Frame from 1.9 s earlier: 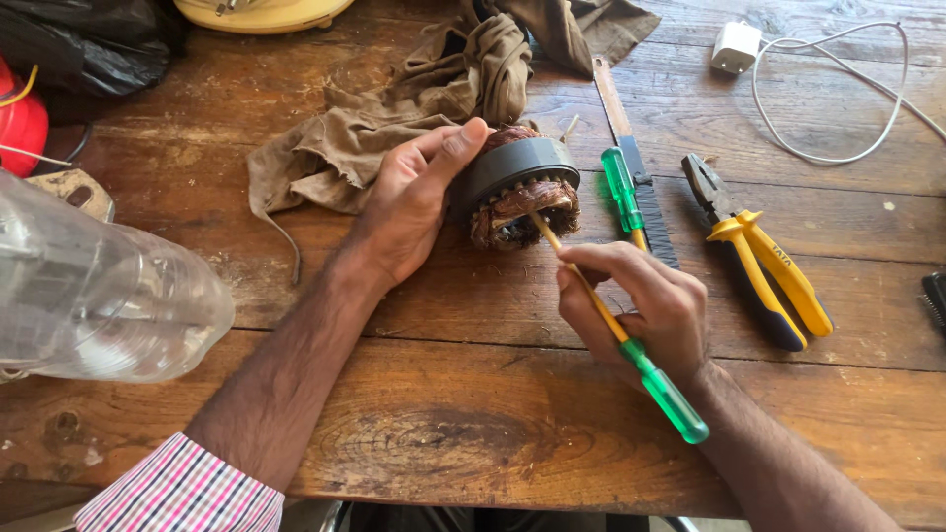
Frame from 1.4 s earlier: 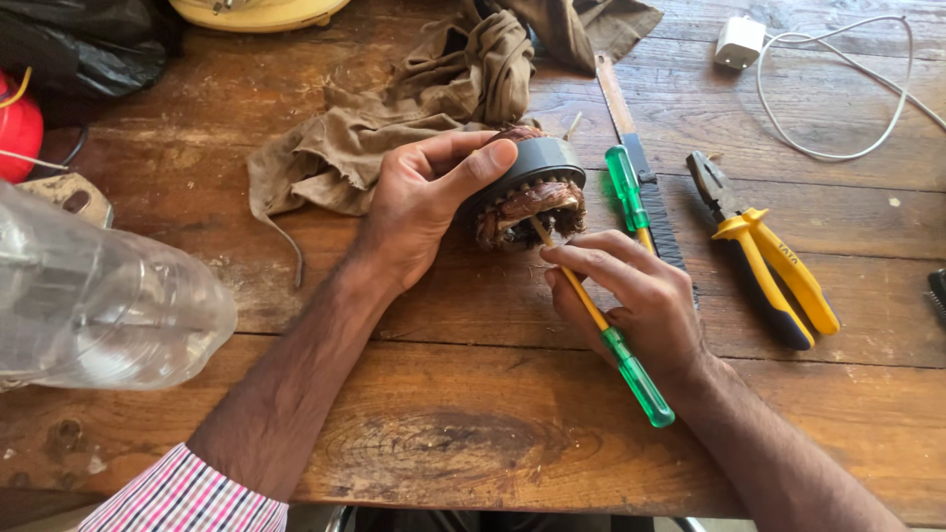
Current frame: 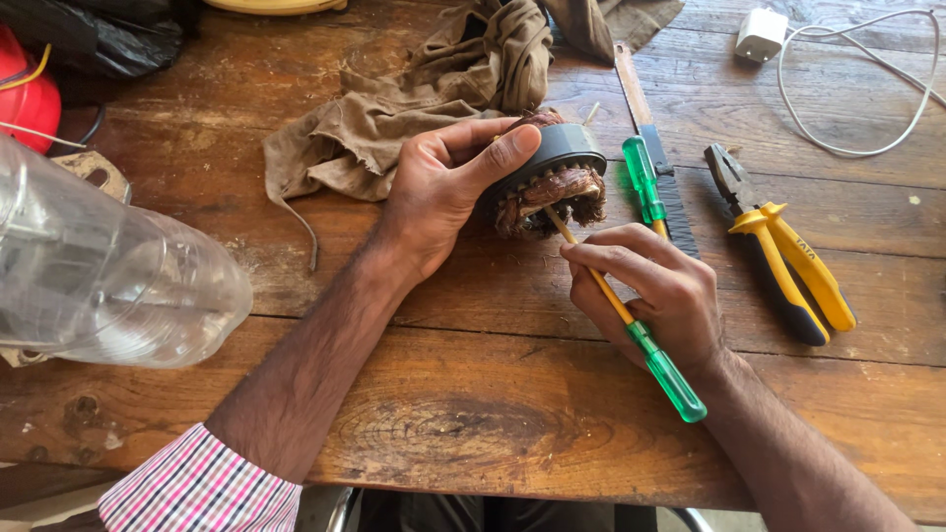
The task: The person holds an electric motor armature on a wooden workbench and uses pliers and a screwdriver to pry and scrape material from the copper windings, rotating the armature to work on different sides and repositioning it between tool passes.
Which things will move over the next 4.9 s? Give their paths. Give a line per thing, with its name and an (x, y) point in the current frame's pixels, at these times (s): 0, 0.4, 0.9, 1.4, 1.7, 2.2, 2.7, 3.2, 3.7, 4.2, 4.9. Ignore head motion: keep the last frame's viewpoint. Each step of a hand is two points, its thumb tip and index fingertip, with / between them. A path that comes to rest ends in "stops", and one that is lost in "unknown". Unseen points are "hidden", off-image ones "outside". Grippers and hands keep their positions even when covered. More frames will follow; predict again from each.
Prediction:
green-handled screwdriver with black band on yellow shaft: (625, 313) (625, 313) (621, 307) (611, 301) (615, 304) (653, 321) (649, 306) (658, 299) (692, 248) (696, 247) (714, 253)
left hand: (519, 146)/(540, 132) (520, 143)/(538, 129) (518, 144)/(539, 128) (515, 141)/(540, 134) (517, 145)/(539, 137) (511, 140)/(505, 178) (513, 141)/(497, 179) (517, 135)/(525, 178) (521, 144)/(530, 158) (514, 144)/(538, 164) (538, 181)/(545, 149)
right hand: (574, 273)/(567, 248) (577, 272)/(568, 246) (573, 272)/(563, 246) (570, 262)/(553, 233) (567, 258)/(558, 232) (601, 259)/(602, 243) (590, 257)/(584, 238) (604, 247)/(596, 227) (624, 220)/(608, 216) (639, 209)/(616, 204) (633, 225)/(617, 220)

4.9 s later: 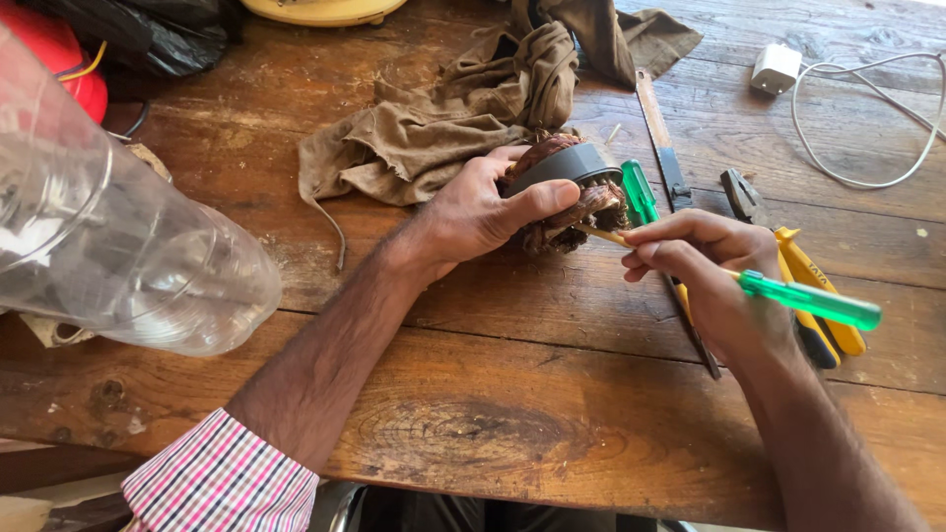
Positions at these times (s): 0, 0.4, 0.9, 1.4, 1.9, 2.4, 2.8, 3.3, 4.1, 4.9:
motor armature with copper windings: (566, 183) (566, 181) (565, 182) (575, 201) (584, 212) (584, 211) (591, 221) (590, 218) (583, 197) (571, 184)
green-handled screwdriver with black band on yellow shaft: (730, 275) (751, 276) (710, 321) (686, 361) (739, 318) (718, 338) (728, 338) (734, 313) (731, 310) (714, 296)
left hand: (567, 196)/(567, 167) (568, 187)/(576, 178) (559, 189)/(546, 135) (589, 223)/(585, 168) (593, 236)/(587, 178) (594, 237)/(586, 176) (607, 249)/(594, 186) (609, 243)/(599, 182) (593, 211)/(573, 180) (577, 184)/(561, 173)
right hand: (651, 245)/(635, 239) (675, 241)/(658, 230) (643, 276)/(632, 264) (616, 315)/(607, 285) (649, 281)/(637, 274) (638, 295)/(625, 282) (644, 296)/(628, 284) (655, 270)/(641, 265) (648, 270)/(622, 295) (653, 257)/(618, 277)

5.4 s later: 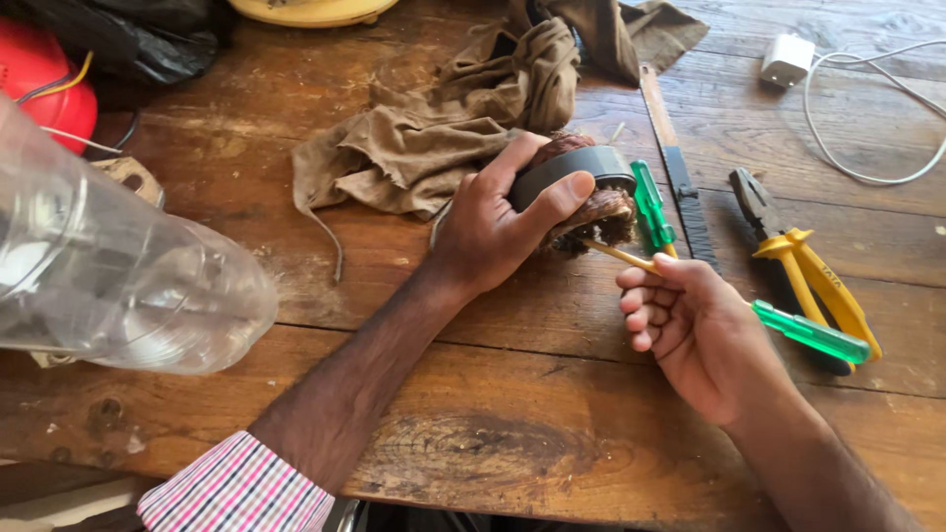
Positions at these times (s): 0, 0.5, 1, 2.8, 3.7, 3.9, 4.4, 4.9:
green-handled screwdriver with black band on yellow shaft: (724, 296) (748, 342) (743, 373) (690, 263) stops
left hand: (582, 182)/(576, 152) (578, 192)/(564, 171) (566, 201)/(567, 183) (547, 208)/(557, 206) (562, 192)/(572, 172) (565, 194)/(570, 179) (566, 192)/(573, 178) (568, 197)/(576, 171)
right hand: (668, 260)/(630, 280) (667, 278)/(635, 303) (691, 281)/(685, 286) unknown

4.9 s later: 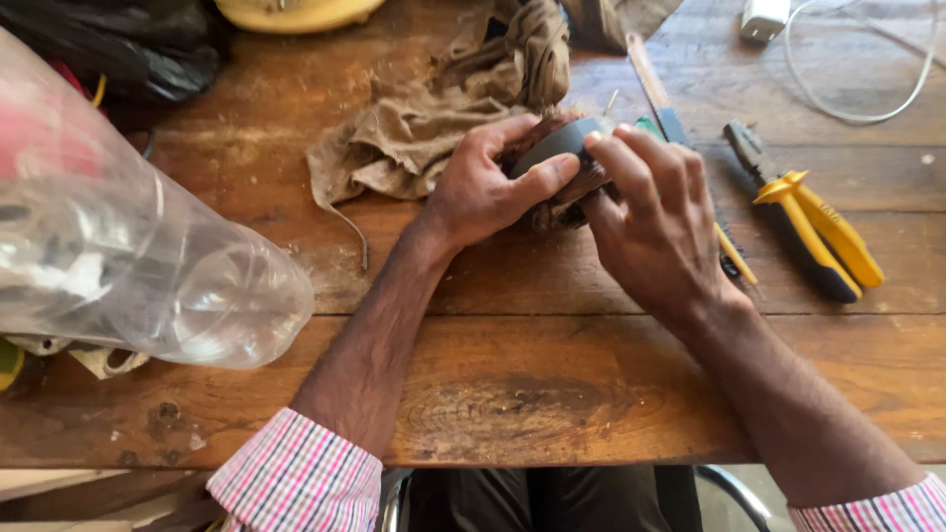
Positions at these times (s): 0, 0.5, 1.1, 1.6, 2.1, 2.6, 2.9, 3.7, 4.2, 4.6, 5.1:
motor armature with copper windings: (559, 163) (572, 159) (576, 159) (580, 160) (581, 155) (585, 154) (589, 156) (582, 148) (588, 153) (584, 149) (580, 151)
yellow-and-black pliers: (798, 208) (798, 208) (812, 206) (690, 287) (672, 249) (670, 233) (654, 245) (645, 225) (664, 243) (646, 232) (636, 235)
left hand: (567, 167)/(571, 143) (568, 166)/(577, 135) (573, 152)/(576, 132) (582, 154)/(570, 141) (594, 155)/(576, 132) (594, 160)/(565, 146) (596, 155)/(569, 143) (582, 150)/(568, 136) (582, 150)/(567, 137) (582, 148)/(570, 135) (574, 144)/(573, 117)
right hand: (583, 191)/(588, 151) (622, 214)/(629, 201) (799, 230)/(845, 240) (685, 337)/(706, 305) (673, 298)/(685, 261) (652, 258)/(680, 295) (665, 246)/(643, 270) (626, 264)/(644, 261) (693, 292)/(688, 266) (640, 266)/(664, 264) (628, 236)/(606, 252)

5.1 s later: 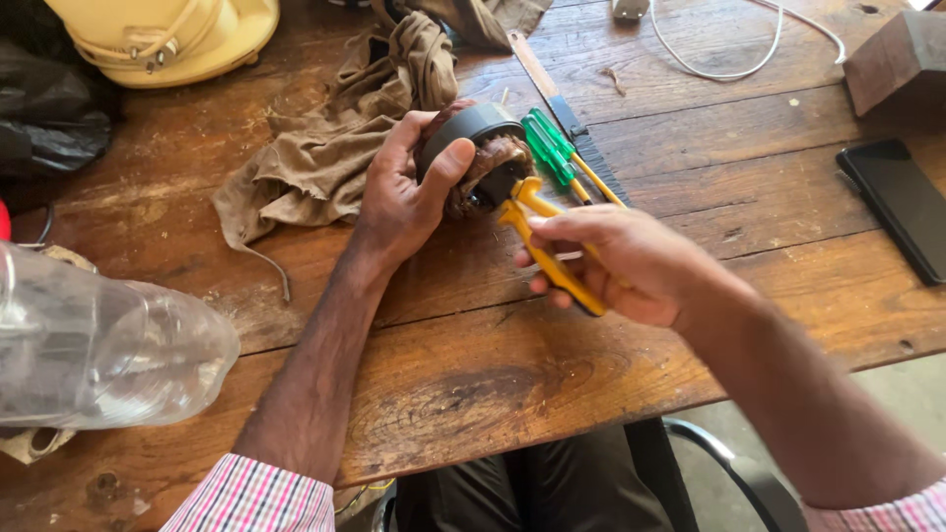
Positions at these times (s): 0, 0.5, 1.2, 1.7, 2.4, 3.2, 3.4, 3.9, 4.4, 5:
yellow-and-black pliers: (534, 222) (548, 204) (686, 193) (659, 182) (547, 210) (554, 215) (564, 222) (549, 207) (512, 203) (529, 194)
left hand: (462, 147)/(465, 121) (467, 166)/(451, 161) (460, 170)/(468, 163) (458, 170)/(462, 135) (463, 167)/(467, 129) (462, 169)/(461, 125) (455, 170)/(456, 130) (458, 162)/(460, 125) (462, 160)/(460, 116) (462, 159)/(461, 109)
right hand: (535, 224)/(523, 242) (548, 264)/(561, 253) (684, 242)/(692, 213) (652, 252)/(667, 226) (581, 252)/(573, 224) (587, 270)/(574, 236) (597, 266)/(577, 236) (573, 266)/(563, 228) (552, 241)/(559, 220) (532, 240)/(523, 238)

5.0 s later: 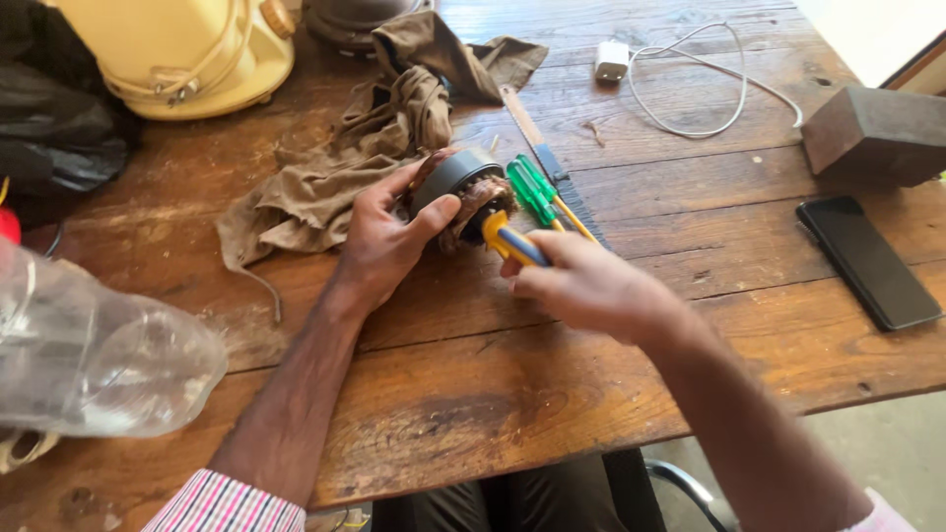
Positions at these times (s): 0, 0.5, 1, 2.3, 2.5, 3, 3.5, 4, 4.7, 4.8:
yellow-and-black pliers: (507, 238) (643, 272) (679, 259) stops
left hand: (455, 201)/(456, 156) (460, 205)/(421, 140) (456, 203)/(445, 187) (447, 214)/(428, 195) (445, 213)/(427, 196) (451, 212)/(435, 197) (447, 210)/(442, 196) (447, 208)/(445, 194) (447, 206)/(438, 180) (446, 205)/(434, 173)
right hand: (519, 279)/(512, 276) (660, 315)/(658, 296) (723, 286)/(758, 242) (575, 175)/(566, 170) (579, 169)/(548, 194) (558, 211)/(569, 198) (552, 225)/(565, 204) (571, 184)/(572, 161) (755, 88)/(737, 57) (759, 85)/(705, 64)

